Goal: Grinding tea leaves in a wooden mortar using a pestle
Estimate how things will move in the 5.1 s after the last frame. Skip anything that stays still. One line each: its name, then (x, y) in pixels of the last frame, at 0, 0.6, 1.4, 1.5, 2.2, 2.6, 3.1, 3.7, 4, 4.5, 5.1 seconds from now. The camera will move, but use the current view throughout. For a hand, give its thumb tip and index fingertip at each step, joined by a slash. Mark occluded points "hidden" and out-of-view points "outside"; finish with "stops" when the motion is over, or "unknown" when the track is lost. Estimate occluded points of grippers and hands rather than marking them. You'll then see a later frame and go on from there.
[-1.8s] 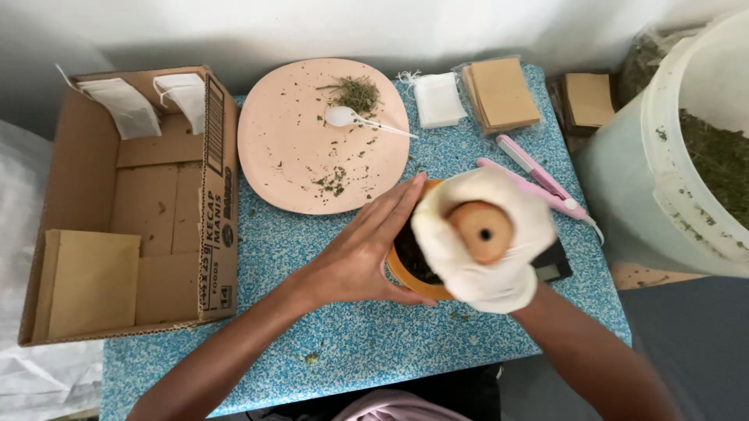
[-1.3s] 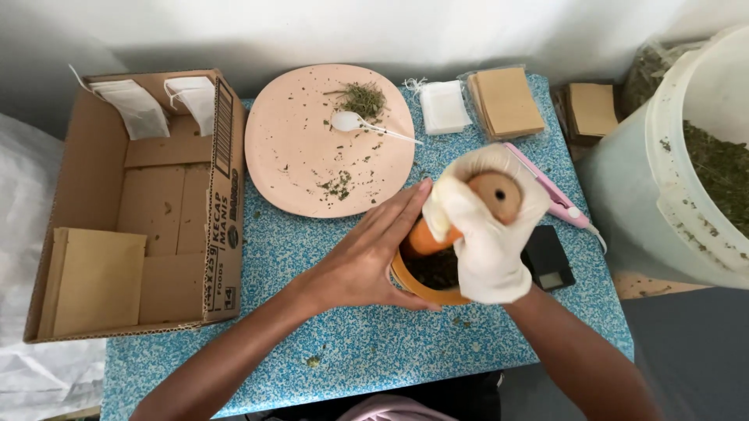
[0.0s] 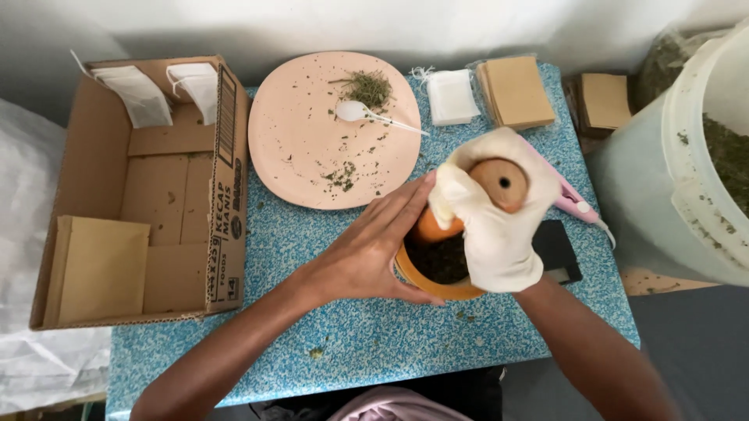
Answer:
left hand: (438, 311)/(430, 180) (436, 311)/(429, 180) (438, 312)/(429, 177) (445, 309)/(428, 181) (437, 312)/(440, 190) (450, 321)/(436, 191) (428, 314)/(425, 176) (427, 310)/(442, 181) (436, 308)/(434, 180) (435, 311)/(441, 182) (439, 307)/(441, 180)
right hand: (441, 173)/(453, 174) (442, 172)/(452, 176) (459, 197)/(476, 203) (445, 207)/(465, 212) (463, 216)/(472, 221) (464, 196)/(468, 199) (448, 196)/(453, 196) (458, 165)/(469, 174) (477, 171)/(489, 182) (474, 160)/(483, 166) (470, 176)/(482, 178)

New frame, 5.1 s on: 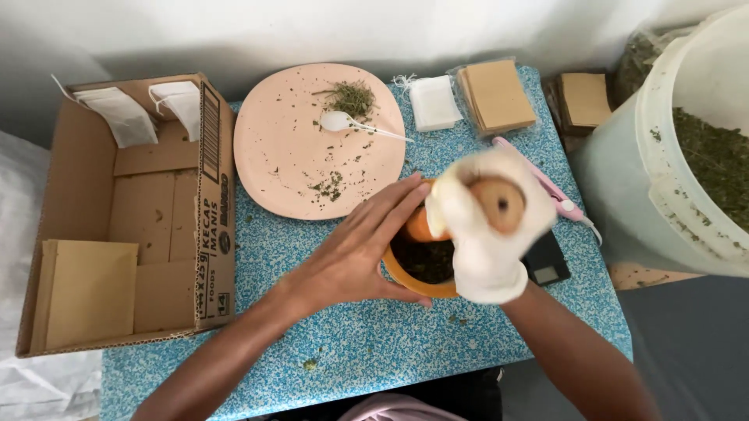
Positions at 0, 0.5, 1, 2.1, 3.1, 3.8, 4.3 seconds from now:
left hand: (428, 311)/(422, 187) (427, 314)/(428, 190) (427, 309)/(415, 182) (424, 302)/(409, 178) (424, 301)/(409, 178) (424, 302)/(412, 180) (426, 300)/(414, 184)
right hand: (445, 182)/(457, 185) (411, 187)/(417, 193) (403, 184)/(415, 208) (464, 209)/(478, 210) (458, 123)/(462, 148) (430, 163)/(436, 179) (436, 160)/(441, 178)

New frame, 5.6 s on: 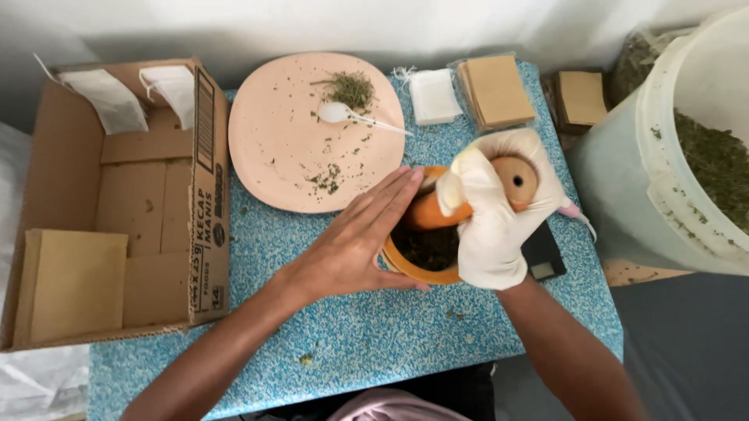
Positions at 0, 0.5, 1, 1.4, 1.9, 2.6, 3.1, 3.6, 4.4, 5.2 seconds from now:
left hand: (426, 294)/(416, 175) (426, 294)/(417, 177) (426, 293)/(419, 178) (423, 296)/(416, 176) (423, 294)/(414, 177) (427, 309)/(417, 180) (427, 305)/(409, 177) stops
right hand: (467, 151)/(471, 164) (453, 152)/(466, 157) (484, 179)/(496, 182) (459, 162)/(463, 185) (456, 127)/(463, 147) (454, 162)/(456, 181) (449, 149)/(458, 160) (453, 172)/(463, 180) (512, 167)/(504, 152) (520, 165)/(526, 158)

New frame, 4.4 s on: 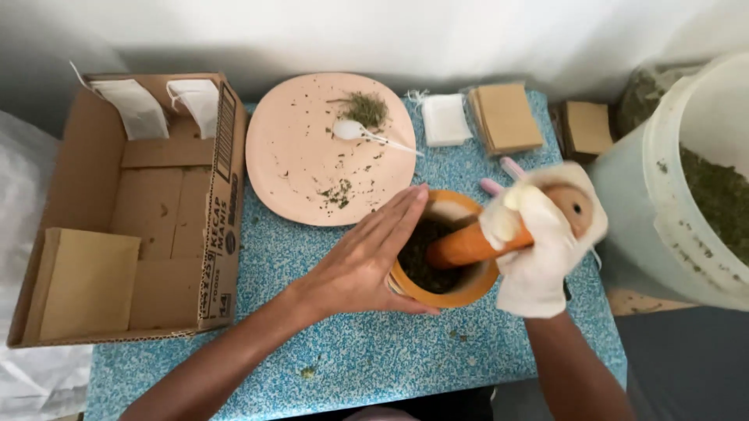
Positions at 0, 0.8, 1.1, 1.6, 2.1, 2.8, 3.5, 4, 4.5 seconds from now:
right hand: (525, 192)/(516, 176) (536, 191)/(541, 184) (504, 203)/(511, 197) (497, 227)/(499, 237) (500, 241)/(499, 232) (494, 189)/(487, 215) (484, 179)/(498, 195) (509, 183)/(503, 193) (464, 222)/(468, 238)

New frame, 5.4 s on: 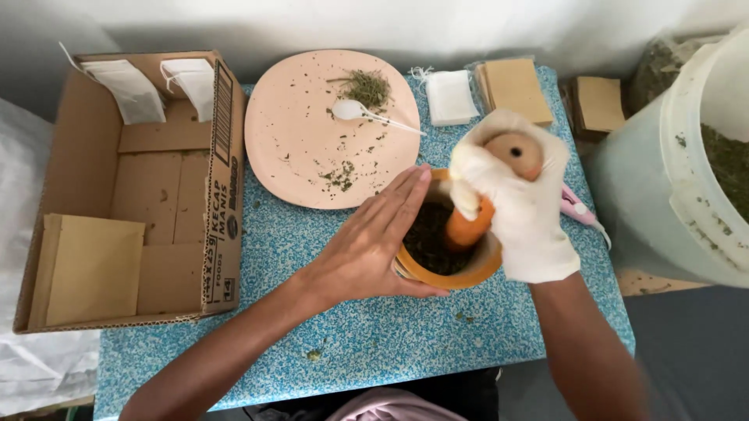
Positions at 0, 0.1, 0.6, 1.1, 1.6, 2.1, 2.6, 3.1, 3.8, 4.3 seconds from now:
left hand: (446, 298)/(426, 178) (446, 297)/(426, 178) (446, 300)/(427, 177) (444, 300)/(426, 176) (445, 298)/(425, 176) (443, 299)/(426, 177) (464, 290)/(413, 180) (445, 301)/(426, 179) (441, 301)/(434, 180) (446, 293)/(415, 182)
right hand: (491, 150)/(493, 162) (462, 155)/(468, 161) (491, 169)/(495, 181) (472, 162)/(491, 173) (469, 180)/(477, 195) (520, 163)/(521, 192) (488, 145)/(502, 144) (483, 163)/(491, 159) (476, 166)/(496, 158) (471, 156)/(480, 155)

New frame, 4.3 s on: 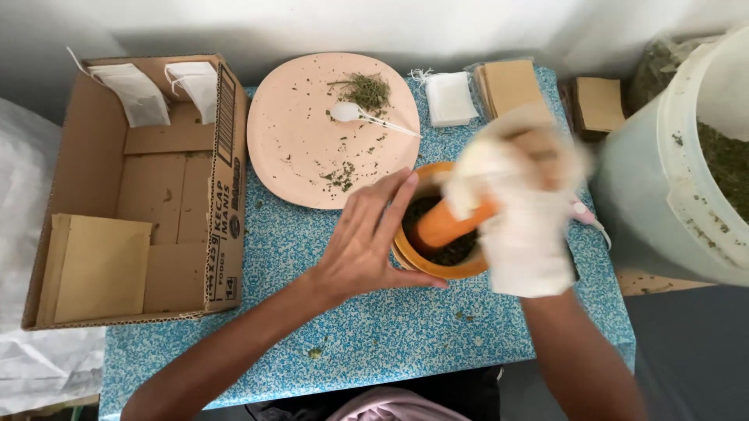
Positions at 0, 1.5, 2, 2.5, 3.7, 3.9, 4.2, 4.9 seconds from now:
left hand: (443, 291)/(411, 181) (454, 293)/(416, 186) (442, 292)/(429, 188) (440, 285)/(424, 186) (440, 290)/(415, 174) (431, 286)/(421, 172) stops
right hand: (464, 155)/(473, 154) (491, 144)/(496, 156) (505, 142)/(503, 159) (479, 141)/(482, 155) (477, 143)/(485, 153) (449, 173)/(461, 181) (485, 167)/(494, 178) (454, 158)/(462, 176)

